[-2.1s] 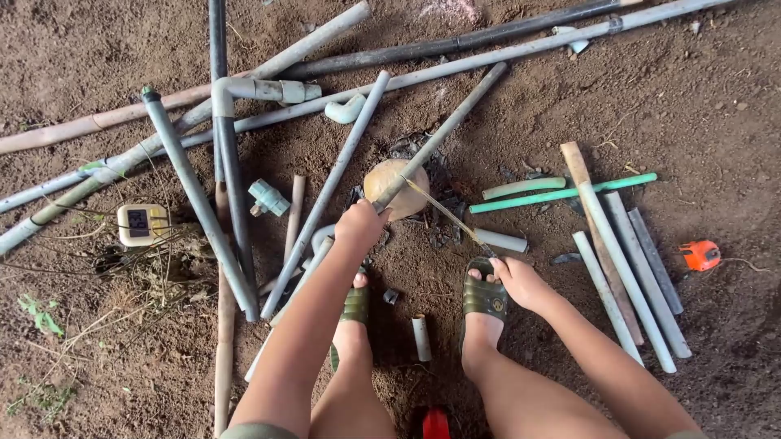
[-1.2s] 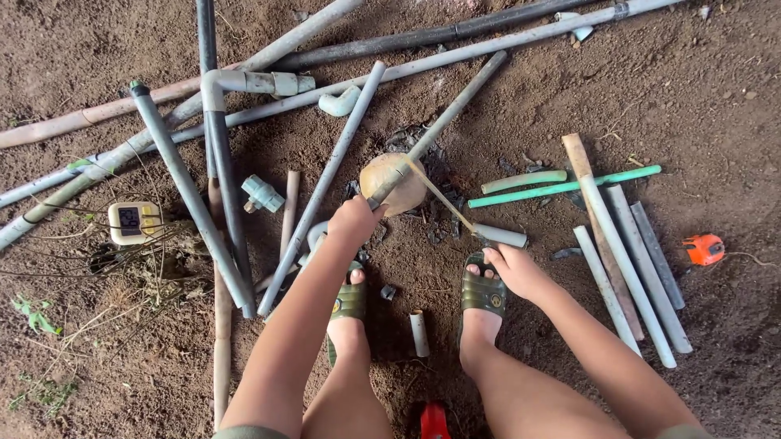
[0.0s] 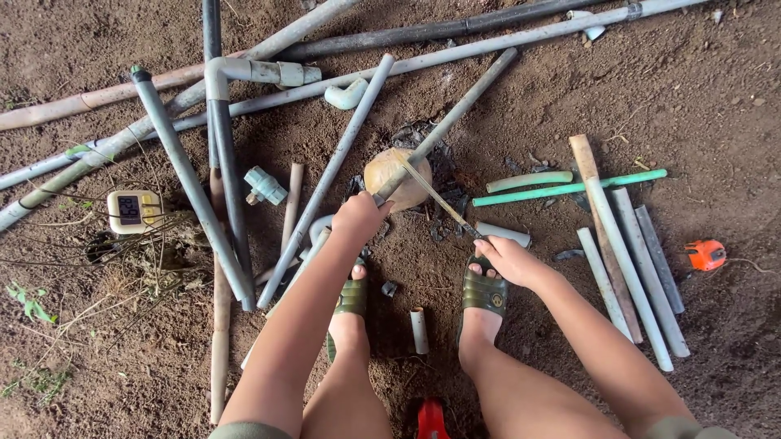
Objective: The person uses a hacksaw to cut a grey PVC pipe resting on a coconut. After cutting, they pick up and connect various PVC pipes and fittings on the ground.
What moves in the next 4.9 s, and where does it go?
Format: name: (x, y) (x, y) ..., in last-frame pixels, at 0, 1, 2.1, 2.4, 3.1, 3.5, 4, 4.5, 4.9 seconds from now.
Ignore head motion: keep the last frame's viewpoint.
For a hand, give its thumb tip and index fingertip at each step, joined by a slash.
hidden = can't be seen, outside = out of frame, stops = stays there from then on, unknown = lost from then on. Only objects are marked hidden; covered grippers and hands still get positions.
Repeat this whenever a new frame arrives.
thin hacksaw blade with dark handle: (442, 204) (428, 188) (444, 204) (447, 205) (443, 204) (442, 206) (423, 187) (424, 187) (449, 212)
right hand: (478, 242)/(478, 261) (470, 227)/(474, 242) (473, 235)/(476, 251) (477, 237)/(483, 249) (479, 242)/(480, 251) (481, 245)/(483, 242) (461, 232)/(463, 250) (462, 232)/(466, 249) (486, 252)/(490, 259)

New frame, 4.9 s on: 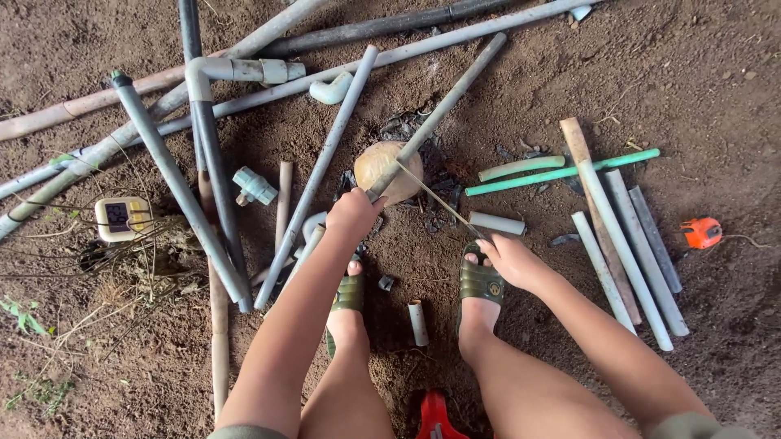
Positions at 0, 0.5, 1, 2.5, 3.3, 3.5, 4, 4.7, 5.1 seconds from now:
thin hacksaw blade with dark handle: (442, 202) (441, 203) (434, 193) (432, 200) (468, 195) (439, 182) (413, 183) (415, 182) (435, 197)
right hand: (480, 240)/(485, 247) (478, 241)/(485, 244) (466, 228)/(473, 235) (467, 237)/(473, 240) (511, 247)/(508, 253) (487, 227)/(481, 234) (456, 220)/(457, 228) (454, 221)/(464, 219) (477, 236)/(483, 233)

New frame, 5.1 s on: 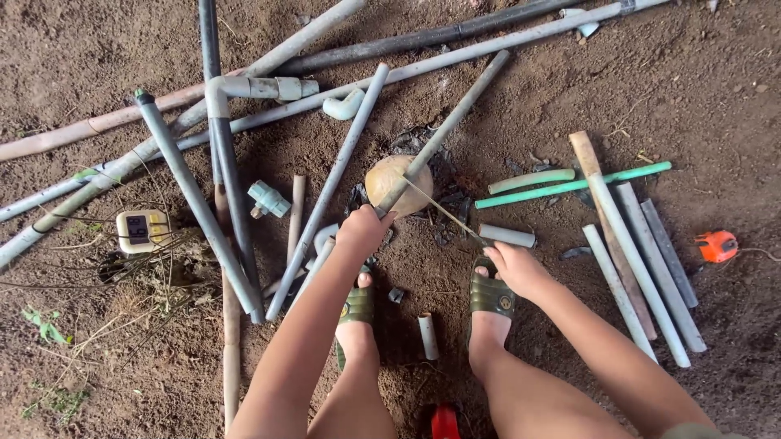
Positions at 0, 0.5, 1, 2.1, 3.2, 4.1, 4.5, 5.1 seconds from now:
thin hacksaw blade with dark handle: (444, 211) (450, 216) (448, 216) (435, 205) (424, 194) (453, 218) stops
right hand: (486, 250)/(492, 247) (497, 252)/(497, 252) (494, 251)/(498, 251) (472, 245)/(478, 251) (467, 237)/(469, 245) (495, 257)/(501, 253) (491, 258)/(494, 258) (493, 261)/(498, 262)

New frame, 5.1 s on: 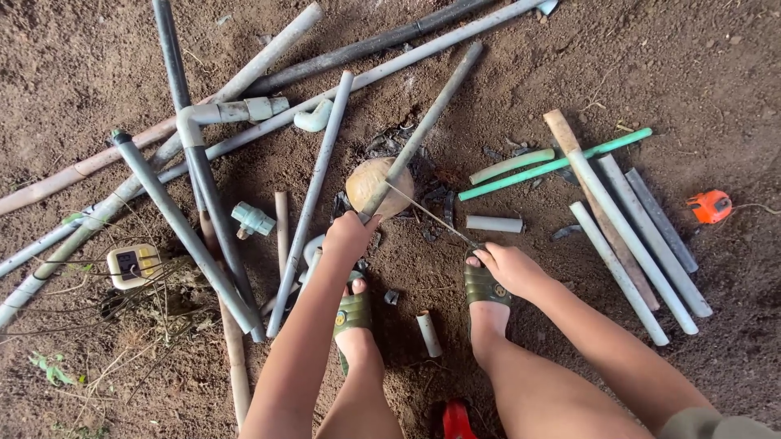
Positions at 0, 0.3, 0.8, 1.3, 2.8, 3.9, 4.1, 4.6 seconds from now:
long weathered grey PVC pipe: (367, 212) (368, 213) (368, 214) (369, 214) (362, 209) (354, 212) (350, 207) (348, 205)
thin hacksaw blade with dark handle: (433, 216) (424, 210) (435, 218) (432, 213) (408, 197) (434, 162) (432, 164) (428, 153)
left hand: (380, 218)/(356, 231) (379, 216)/(355, 229) (380, 216)/(355, 230) (383, 219)/(361, 235) (373, 211)/(350, 224) (367, 217)/(342, 228) (356, 215)/(334, 224) (355, 214)/(334, 226)
right hand: (477, 251)/(485, 251) (462, 244)/(471, 244) (477, 253)/(488, 250) (473, 249)/(483, 247) (459, 242)/(462, 241) (471, 210)/(481, 213) (468, 214)/(479, 221) (471, 205)/(480, 215)

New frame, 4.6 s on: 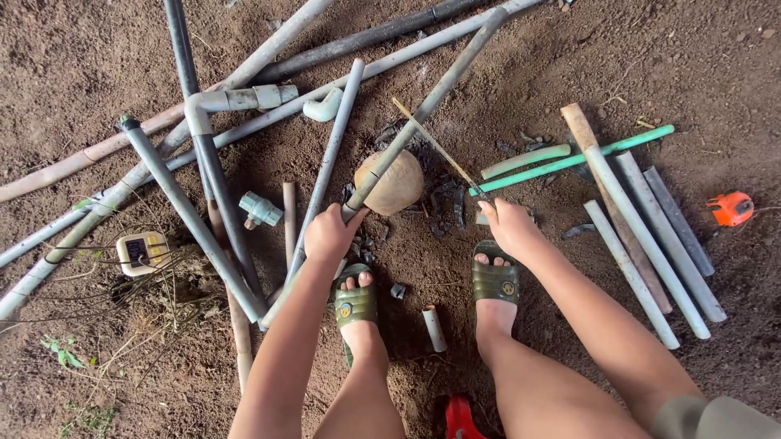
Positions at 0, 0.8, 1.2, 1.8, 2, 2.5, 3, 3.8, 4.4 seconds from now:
long weathered grey PVC pipe: (356, 200) (363, 200) (363, 203) (360, 201) (365, 200) (368, 201) (373, 206) (378, 205) (369, 201)
thin hacksaw blade with dark handle: (439, 149) (415, 195) (411, 200) (407, 194) (413, 195) (412, 194) (413, 192) (401, 182) (408, 185)
left hand: (363, 209)/(342, 221) (367, 213)/(345, 221) (367, 218)/(346, 225) (366, 214)/(345, 220) (370, 213)/(350, 218) (373, 214)/(353, 218) (379, 213)/(360, 218) (386, 215)/(363, 221) (377, 209)/(355, 215)
right hand: (483, 203)/(491, 213) (459, 233)/(466, 234) (456, 237)/(464, 237) (454, 227)/(466, 229) (458, 230)/(470, 238) (456, 232)/(466, 240) (458, 229)/(466, 238) (443, 229)/(455, 227) (454, 225)/(463, 228)

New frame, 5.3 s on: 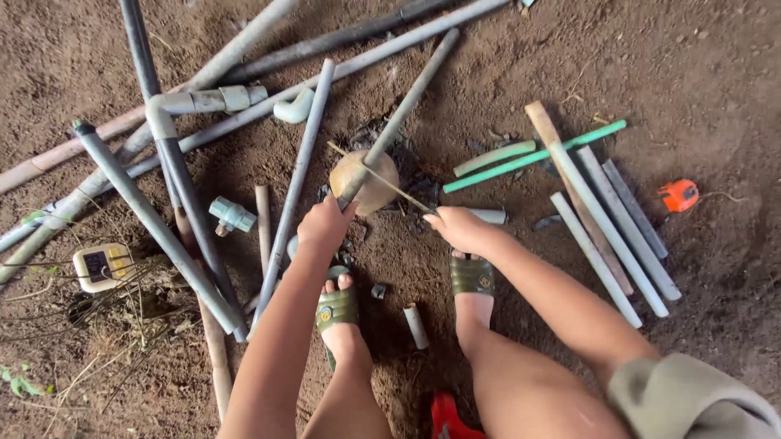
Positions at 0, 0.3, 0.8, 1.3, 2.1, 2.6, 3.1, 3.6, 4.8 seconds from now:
thin hacksaw blade with dark handle: (383, 180) (412, 200) (416, 200) (393, 186) (386, 181) (389, 183) (392, 186) (395, 187) (403, 196)
right hand: (431, 218)/(439, 229) (453, 240)/(460, 248) (463, 237)/(472, 239) (436, 223)/(452, 227) (432, 219)/(441, 232) (435, 222)/(446, 236) (438, 225)/(448, 240) stops

